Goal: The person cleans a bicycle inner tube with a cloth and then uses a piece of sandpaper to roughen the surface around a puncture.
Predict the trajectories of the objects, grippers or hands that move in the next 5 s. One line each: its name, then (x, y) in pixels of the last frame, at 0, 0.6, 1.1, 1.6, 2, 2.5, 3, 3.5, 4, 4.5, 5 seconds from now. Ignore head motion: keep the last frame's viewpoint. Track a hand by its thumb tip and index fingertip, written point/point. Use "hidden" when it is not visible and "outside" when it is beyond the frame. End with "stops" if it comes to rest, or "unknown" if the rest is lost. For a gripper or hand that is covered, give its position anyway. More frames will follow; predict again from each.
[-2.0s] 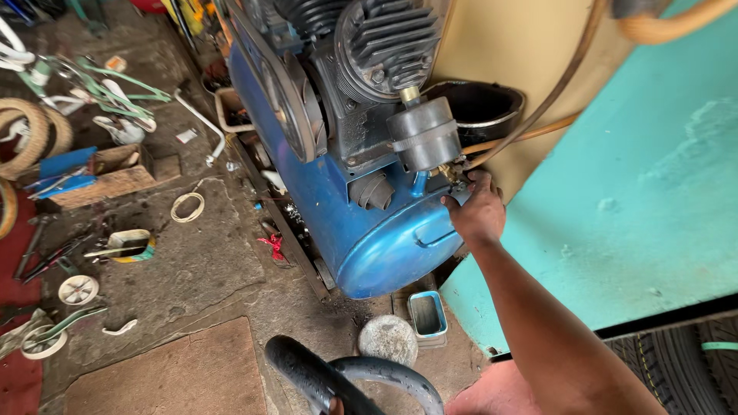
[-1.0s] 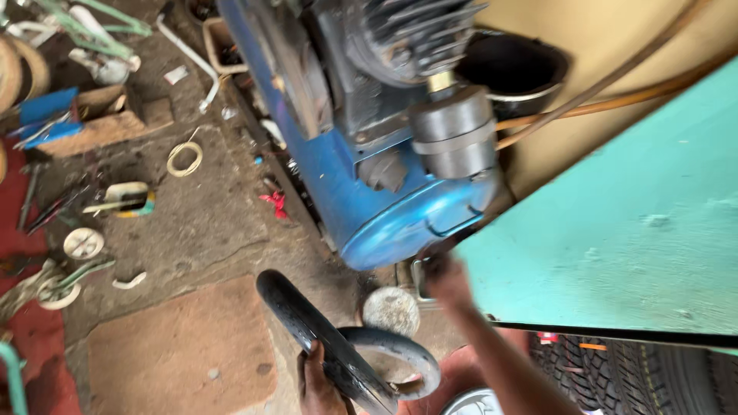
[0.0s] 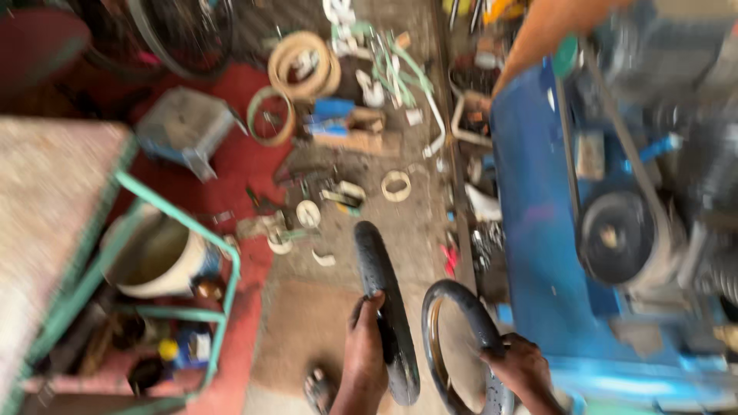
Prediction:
black inner tube: (387, 311) (267, 77) outside outside outside outside outside outside outside outside outside
black inner tube: (467, 352) (366, 61) outside outside outside outside outside outside outside outside outside
small green spoked wheel: (270, 116) (270, 116) (270, 116) (270, 116) (270, 116) (270, 116) hidden hidden hidden hidden (310, 81)
left hand: (378, 297)/(388, 299) (253, 72)/(267, 81) outside outside outside outside outside outside outside outside outside
right hand: (481, 357)/(500, 348) (373, 70)/(401, 70) outside outside outside outside outside outside outside outside (319, 80)/(328, 77)

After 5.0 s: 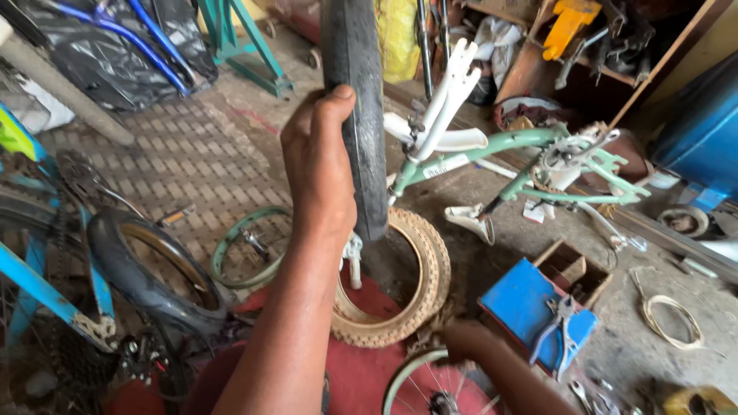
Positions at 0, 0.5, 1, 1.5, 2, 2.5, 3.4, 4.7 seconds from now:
black inner tube: (357, 110) (352, 118) (391, 112) (679, 210) (665, 242) (605, 224) (601, 220) (622, 226)
small green spoked wheel: (444, 398) (395, 321) (372, 284) stops
blue-handled pliers: (557, 331) (557, 331) (557, 331) (557, 331) (557, 331) (557, 331) (557, 331) (573, 339)
left hand: (339, 91)/(357, 101) (338, 107)/(351, 125) (377, 116)/(390, 128) (680, 178)/(668, 196) (636, 226)/(641, 241) (584, 223)/(591, 232) (586, 225)/(589, 232) (604, 225)/(609, 235)
right hand: (438, 366)/(431, 340) (429, 298)/(427, 282) (426, 277)/(433, 268) (607, 262)/(615, 247) (621, 322)/(627, 316) (557, 294)/(565, 301) (537, 281)/(539, 299) (558, 315)/(578, 296)

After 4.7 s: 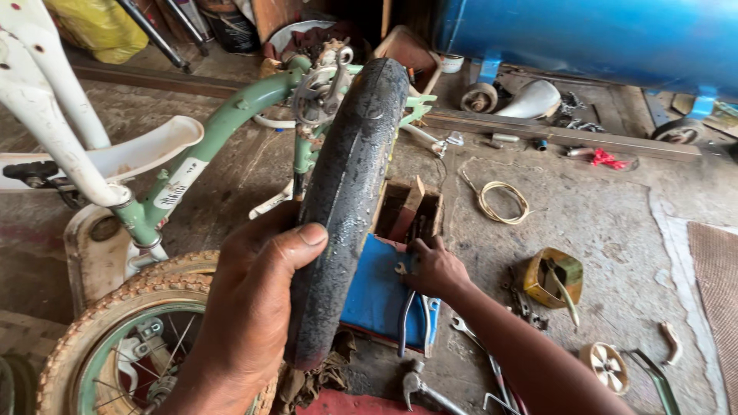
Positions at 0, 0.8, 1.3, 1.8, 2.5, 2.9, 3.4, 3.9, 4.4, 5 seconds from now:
black inner tube: (346, 213) (353, 221) (328, 220) (328, 218) (335, 216) (354, 204) (346, 213) (334, 217) (298, 220) (288, 236)
blue-handled pliers: (415, 311) (462, 324) stops
yellow container with glue and scissors: hidden hidden hidden hidden hidden hidden (396, 224) (440, 206) (423, 282) (423, 282)
wooden stick with red sandpaper: (407, 210) (407, 210) (407, 210) (407, 210) (407, 210) (407, 210) (407, 210) (407, 210) (407, 210) (421, 196)
left hand: (310, 233)/(343, 228) (308, 245)/(341, 231) (279, 250)/(302, 238) (279, 253)/(294, 237) (285, 258)/(281, 249) (320, 227)/(352, 210) (313, 224)/(339, 219) (297, 227)/(333, 232) (256, 233)/(299, 236) (247, 256)/(283, 242)
right hand: (401, 278)/(414, 242) (421, 227)/(423, 221) (408, 243)/(395, 237) (416, 243)/(401, 234) (408, 247)/(402, 243) (398, 242)/(392, 240) (407, 235)/(405, 222) (464, 189)/(476, 187) (467, 238)/(460, 226) (444, 163)/(440, 161)

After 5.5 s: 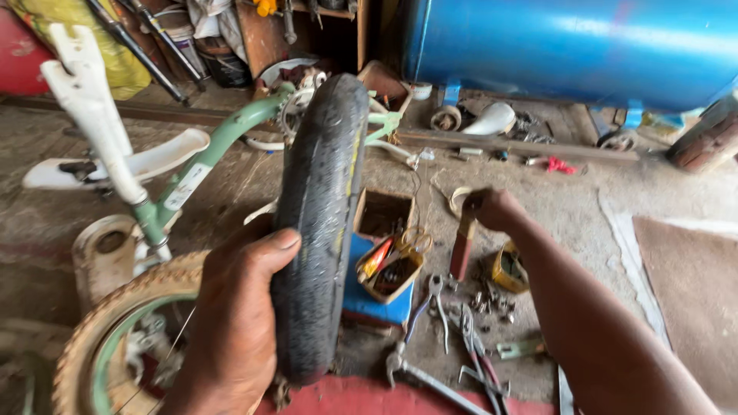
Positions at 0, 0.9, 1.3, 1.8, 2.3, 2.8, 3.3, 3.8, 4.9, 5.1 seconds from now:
black inner tube: (321, 227) outside outside outside outside outside outside outside (385, 340) (222, 313)
wooden stick with red sandpaper: (464, 240) hidden hidden hidden (436, 277) stops
left hand: (279, 237)/(315, 239) outside outside outside outside outside outside outside (400, 269)/(421, 244) (247, 257)/(284, 238)
right hand: (470, 206)/(464, 201) outside unknown

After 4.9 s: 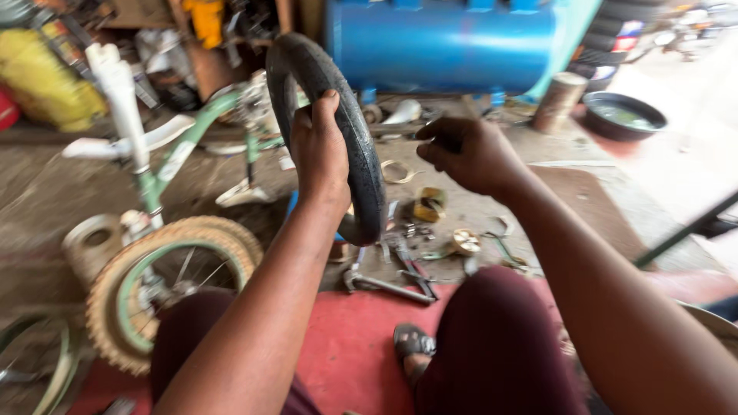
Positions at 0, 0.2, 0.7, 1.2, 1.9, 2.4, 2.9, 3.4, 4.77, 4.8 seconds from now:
black inner tube: (329, 138) (262, 145) (232, 143) (241, 158) (233, 126) (242, 122) (230, 150) (219, 133) (233, 122) (232, 123)
left hand: (327, 93)/(337, 104) (275, 106)/(283, 117) (227, 113)/(240, 121) (226, 135)/(239, 142) (243, 134)/(241, 134) (291, 161)/(269, 132) (298, 177)/(286, 156) (280, 159)/(260, 141) (280, 151)/(258, 134) (279, 151)/(259, 135)
right hand: (421, 153)/(422, 139) (358, 144)/(360, 132) (316, 152)/(315, 147) (337, 211)/(337, 207) (281, 117)/(283, 117) (141, 94)/(148, 87) (60, 5)/outside (302, 42)/(305, 56) (317, 206)/(315, 192) (316, 200)/(316, 187)

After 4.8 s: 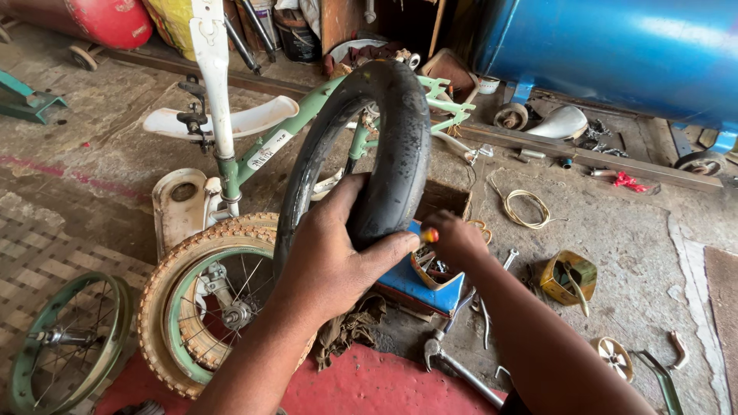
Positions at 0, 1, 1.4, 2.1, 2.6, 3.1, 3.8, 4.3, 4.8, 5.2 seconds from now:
black inner tube: (353, 173) (378, 171) (376, 177) (381, 224) (434, 238) (468, 249) (462, 242) (463, 234) (456, 236) (448, 237)
yellow container with glue and scissors: (438, 265) (461, 257) (522, 293) stops
left hand: (414, 240)/(386, 197) (413, 231)/(388, 195) (410, 228)/(391, 194) (369, 293)/(381, 229) (480, 336)/(458, 261) (525, 354)/(505, 277) (509, 336)/(489, 269) (509, 327)/(486, 271) stops
right hand: (422, 243)/(427, 222) (450, 278)/(436, 271) (440, 263)/(438, 248) (378, 243)/(393, 232) (407, 262)/(410, 234) (398, 265)/(404, 240) (391, 241)/(401, 218) (388, 226)/(394, 212) (393, 233)/(387, 228) (402, 212)/(394, 210)

